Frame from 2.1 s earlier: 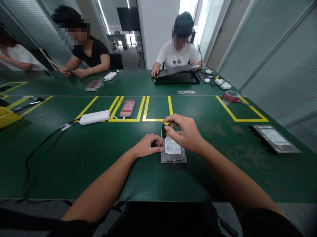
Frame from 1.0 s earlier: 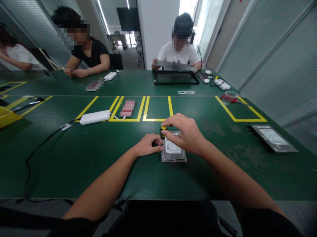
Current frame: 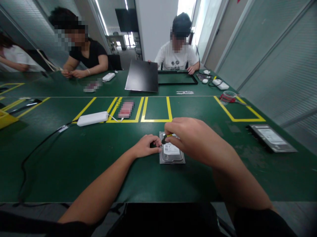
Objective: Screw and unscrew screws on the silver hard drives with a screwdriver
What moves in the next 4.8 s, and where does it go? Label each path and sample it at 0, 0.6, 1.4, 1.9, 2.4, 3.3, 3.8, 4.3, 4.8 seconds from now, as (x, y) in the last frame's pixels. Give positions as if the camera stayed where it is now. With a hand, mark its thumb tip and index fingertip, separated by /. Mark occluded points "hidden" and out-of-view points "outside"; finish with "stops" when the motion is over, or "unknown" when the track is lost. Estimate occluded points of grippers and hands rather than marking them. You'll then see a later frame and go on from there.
black and yellow screwdriver: (165, 140) (164, 139) (162, 135) stops
right hand: (168, 137)/(171, 138) (168, 136)/(172, 139) (167, 132)/(163, 133) (165, 130)/(159, 126) (165, 128)/(161, 127) (160, 128)/(159, 128) (161, 127)/(160, 127) stops

